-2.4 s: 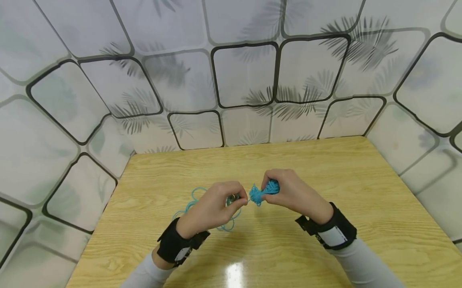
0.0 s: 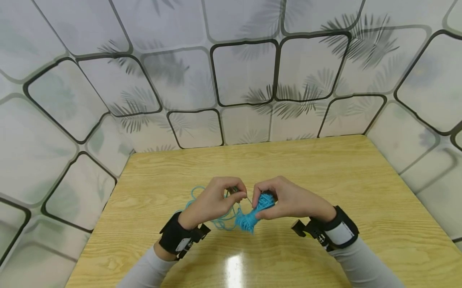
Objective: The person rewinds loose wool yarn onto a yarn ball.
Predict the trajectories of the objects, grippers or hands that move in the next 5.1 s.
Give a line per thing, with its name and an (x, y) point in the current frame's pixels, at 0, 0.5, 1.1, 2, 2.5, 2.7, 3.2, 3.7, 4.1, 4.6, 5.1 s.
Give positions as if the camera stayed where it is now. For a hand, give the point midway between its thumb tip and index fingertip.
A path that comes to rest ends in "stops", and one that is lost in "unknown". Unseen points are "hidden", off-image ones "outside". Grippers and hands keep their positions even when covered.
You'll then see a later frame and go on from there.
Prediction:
blue yarn skein: (256, 213) (259, 201) (262, 187) (255, 174) (247, 199) (247, 209) (256, 210) (260, 189) (263, 178) (262, 174) (252, 190)
left hand: (247, 198) (248, 201) (248, 204) (252, 205) (249, 202) (249, 201) (245, 201) (244, 201) (247, 202) (252, 207) (253, 204)
right hand: (255, 212) (256, 202) (260, 189) (258, 175) (252, 197) (251, 205) (256, 208) (259, 191) (262, 180) (262, 175) (256, 190)

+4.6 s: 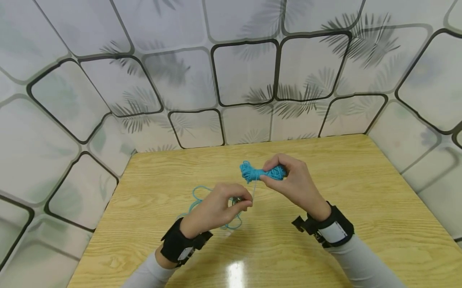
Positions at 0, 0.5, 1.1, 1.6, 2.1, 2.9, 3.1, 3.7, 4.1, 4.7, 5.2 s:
blue yarn skein: (263, 174) (253, 189) (252, 223) (259, 208) (264, 190) (262, 175) (260, 175) (253, 219) (259, 214) (262, 193) (263, 178)
left hand: (252, 206) (254, 203) (249, 198) (247, 197) (252, 203) (257, 215) (257, 211) (250, 200) (246, 197) (249, 204) (253, 208)
right hand: (263, 175) (256, 189) (254, 221) (258, 208) (262, 192) (263, 174) (264, 175) (255, 213) (258, 213) (259, 194) (261, 179)

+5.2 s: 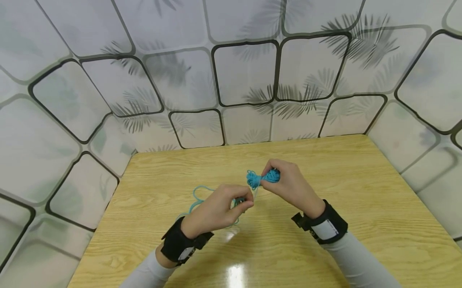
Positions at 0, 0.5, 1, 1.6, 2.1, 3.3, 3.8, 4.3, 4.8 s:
blue yarn skein: (263, 178) (262, 172) (249, 197) (256, 218) (259, 200) (259, 180) (252, 191) (256, 223) (260, 213)
left hand: (253, 207) (252, 210) (251, 204) (244, 200) (246, 204) (250, 215) (257, 210) (247, 204) (247, 206)
right hand: (261, 179) (264, 171) (256, 194) (255, 216) (257, 201) (259, 178) (256, 188) (257, 218) (259, 212)

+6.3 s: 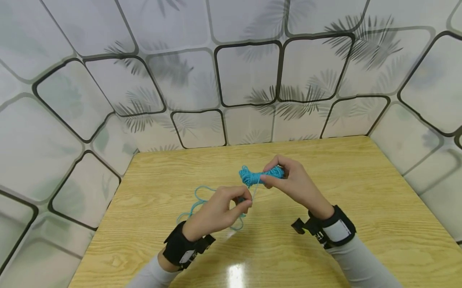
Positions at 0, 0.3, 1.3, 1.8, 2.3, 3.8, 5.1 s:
blue yarn skein: (261, 176) (257, 178) (263, 221) (265, 211) (266, 195) (257, 185) (266, 214)
left hand: (252, 207) (258, 210) (249, 200) (249, 203) (252, 207) (256, 215) (246, 201)
right hand: (262, 176) (261, 177) (262, 218) (263, 211) (264, 197) (262, 182) (264, 212)

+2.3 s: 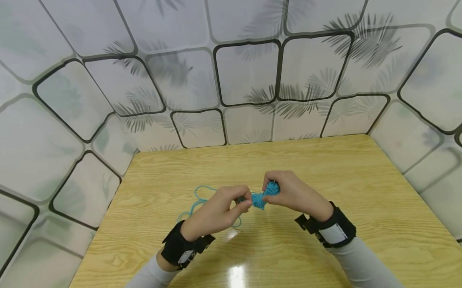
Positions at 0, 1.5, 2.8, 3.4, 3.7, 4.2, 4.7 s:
blue yarn skein: (266, 194) (257, 185) (265, 213) (266, 197) (265, 189) (263, 178) (256, 178)
left hand: (251, 206) (256, 214) (245, 200) (249, 208) (251, 212) (253, 220) (257, 222)
right hand: (263, 196) (262, 181) (263, 211) (264, 196) (264, 189) (262, 177) (260, 176)

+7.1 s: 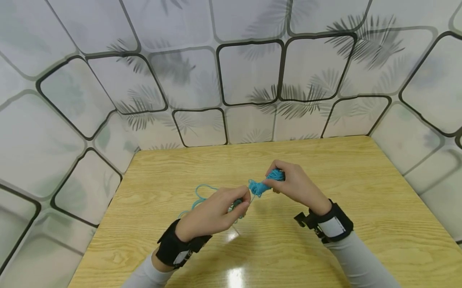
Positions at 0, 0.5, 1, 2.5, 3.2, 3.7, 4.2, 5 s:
blue yarn skein: (266, 182) (262, 173) (255, 211) (266, 186) (262, 173) (256, 218) (263, 230) (266, 208)
left hand: (248, 208) (254, 219) (248, 204) (247, 209) (249, 218) (247, 209) (242, 201) (244, 207)
right hand: (265, 180) (265, 171) (259, 205) (263, 186) (266, 171) (260, 211) (263, 226) (264, 209)

